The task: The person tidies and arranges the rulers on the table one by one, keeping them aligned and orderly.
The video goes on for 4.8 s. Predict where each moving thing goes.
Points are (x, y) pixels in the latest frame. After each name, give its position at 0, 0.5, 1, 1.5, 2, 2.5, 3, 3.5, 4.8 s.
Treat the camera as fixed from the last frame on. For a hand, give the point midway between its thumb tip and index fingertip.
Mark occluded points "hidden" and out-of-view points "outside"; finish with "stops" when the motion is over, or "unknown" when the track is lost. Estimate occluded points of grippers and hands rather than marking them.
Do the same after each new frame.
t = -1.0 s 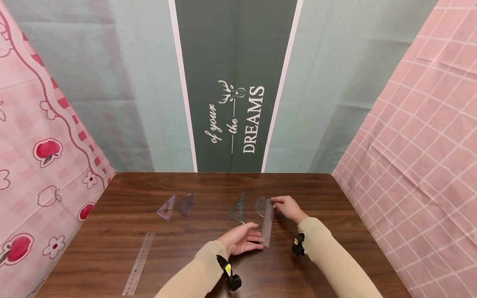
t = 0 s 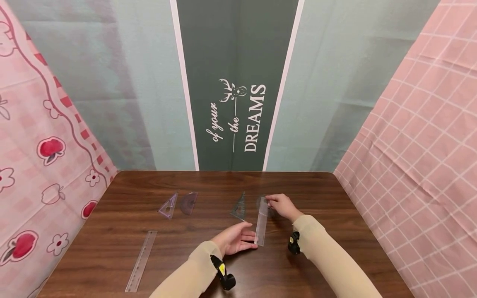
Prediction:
clear straight ruler: (262, 222) (258, 222) (254, 224) (250, 226) (245, 229) (238, 229) (235, 230) (229, 232) (216, 237)
left hand: (258, 233) (255, 234) (250, 237) (245, 239) (239, 242) (233, 244) (229, 244) (223, 245) (207, 252)
right hand: (273, 202) (270, 202) (265, 204) (261, 205) (256, 207) (249, 207) (246, 207) (241, 208) (227, 214)

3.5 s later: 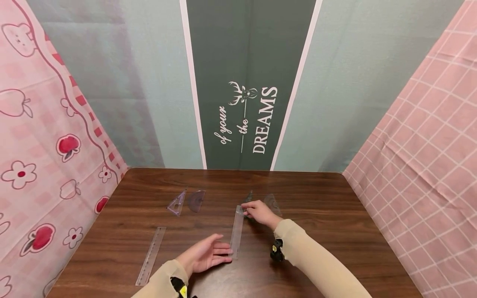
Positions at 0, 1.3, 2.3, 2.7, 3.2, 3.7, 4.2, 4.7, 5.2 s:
clear straight ruler: (236, 233) (223, 238) (213, 244) (208, 246) (201, 249) (195, 250) (187, 254) (181, 256) (177, 256)
left hand: (230, 246) (214, 252) (203, 258) (198, 261) (189, 266) (182, 268) (173, 272) (169, 273) (167, 275)
right hand: (248, 210) (235, 215) (225, 219) (219, 221) (212, 224) (206, 225) (200, 229) (193, 233) (186, 238)

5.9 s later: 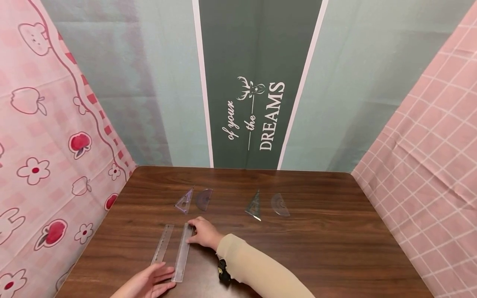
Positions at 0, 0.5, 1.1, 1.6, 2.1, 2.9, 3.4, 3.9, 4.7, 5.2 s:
left hand: (173, 273) (171, 273) (172, 271) (174, 269) (159, 251) (151, 241) (172, 235) (181, 226) (184, 214) (182, 213)

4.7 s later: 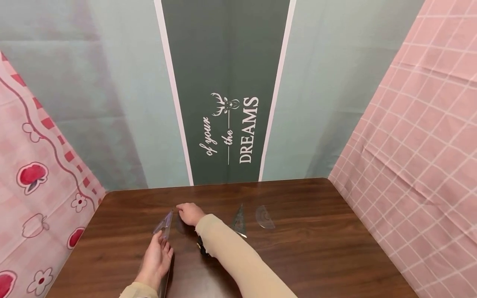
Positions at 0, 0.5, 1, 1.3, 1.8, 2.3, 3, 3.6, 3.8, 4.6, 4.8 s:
purple triangle set square: (163, 227) (164, 229) (163, 229) (164, 229) (168, 227) (168, 225) (167, 228) (167, 230) (169, 231) (173, 234) (174, 236)
left hand: (161, 238) (159, 237) (159, 237) (160, 237) (161, 235) (161, 234) (159, 232) (151, 232) (151, 232) (157, 233) (158, 235)
right hand: (179, 211) (171, 213) (168, 217) (168, 216) (172, 208) (177, 203) (185, 210) (190, 221) (192, 224) (199, 232) (200, 234)

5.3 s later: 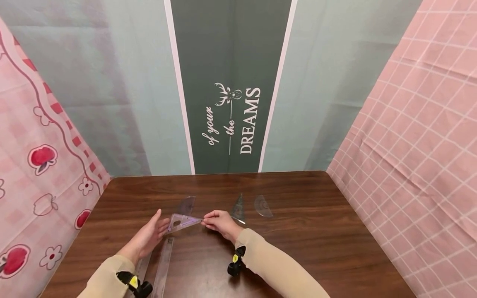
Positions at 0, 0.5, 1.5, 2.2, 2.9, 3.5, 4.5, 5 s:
purple triangle set square: (181, 222) (186, 225) (194, 234) (197, 241) (202, 247) (198, 256) (194, 268) (192, 272)
right hand: (207, 222) (212, 226) (221, 235) (225, 242) (230, 251) (226, 258) (224, 275) (221, 281)

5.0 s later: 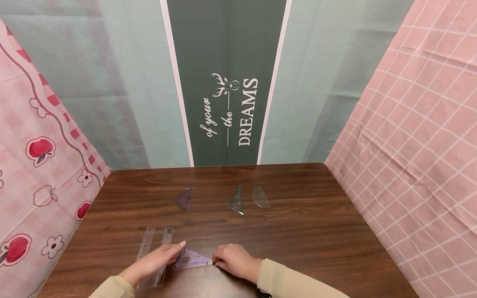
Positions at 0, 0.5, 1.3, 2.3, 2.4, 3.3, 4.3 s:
purple triangle set square: (190, 260) (191, 260) (194, 262) (200, 265) (200, 265) (191, 262) (191, 262)
left hand: (185, 249) (186, 252) (189, 256) (194, 262) (195, 262) (200, 244) (254, 229)
right hand: (218, 268) (217, 270) (218, 270) (219, 271) (219, 271) (228, 230) (245, 191)

